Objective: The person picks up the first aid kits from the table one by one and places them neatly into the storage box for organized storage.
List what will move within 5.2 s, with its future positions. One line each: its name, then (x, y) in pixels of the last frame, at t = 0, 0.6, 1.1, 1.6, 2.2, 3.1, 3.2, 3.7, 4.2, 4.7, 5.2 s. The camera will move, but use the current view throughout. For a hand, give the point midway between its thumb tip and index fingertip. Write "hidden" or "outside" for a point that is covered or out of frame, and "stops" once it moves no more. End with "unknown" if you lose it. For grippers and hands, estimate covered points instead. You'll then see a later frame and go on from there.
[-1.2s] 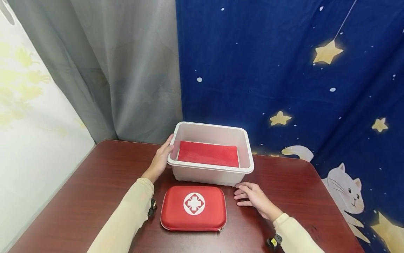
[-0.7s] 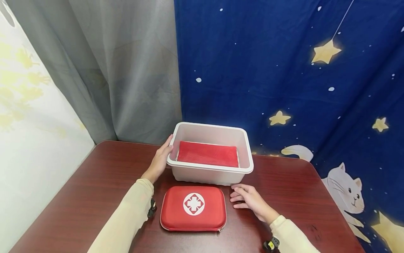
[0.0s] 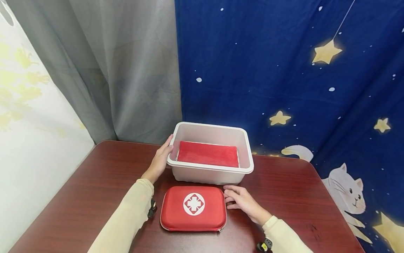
red first aid kit with white cross: (194, 208) (194, 208) (194, 208) (194, 208) (194, 208) (195, 210) (195, 210) (195, 211) (197, 215) (201, 214) (205, 213)
right hand: (221, 190) (215, 193) (212, 196) (209, 197) (207, 199) (207, 201) (207, 201) (209, 200) (211, 203) (216, 200) (221, 197)

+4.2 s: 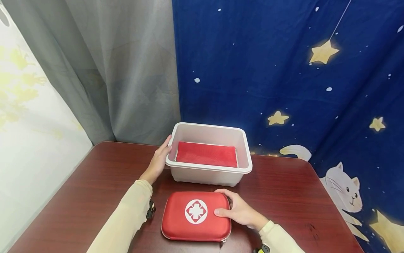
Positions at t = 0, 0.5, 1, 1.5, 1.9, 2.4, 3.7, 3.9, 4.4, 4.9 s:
red first aid kit with white cross: (196, 216) (200, 215) (203, 213) (210, 194) (211, 182) (213, 161) (211, 140) (211, 140) (207, 143) hidden
right hand: (210, 203) (215, 201) (220, 197) (229, 181) (231, 172) (235, 154) (230, 136) (230, 136) (225, 138) unknown

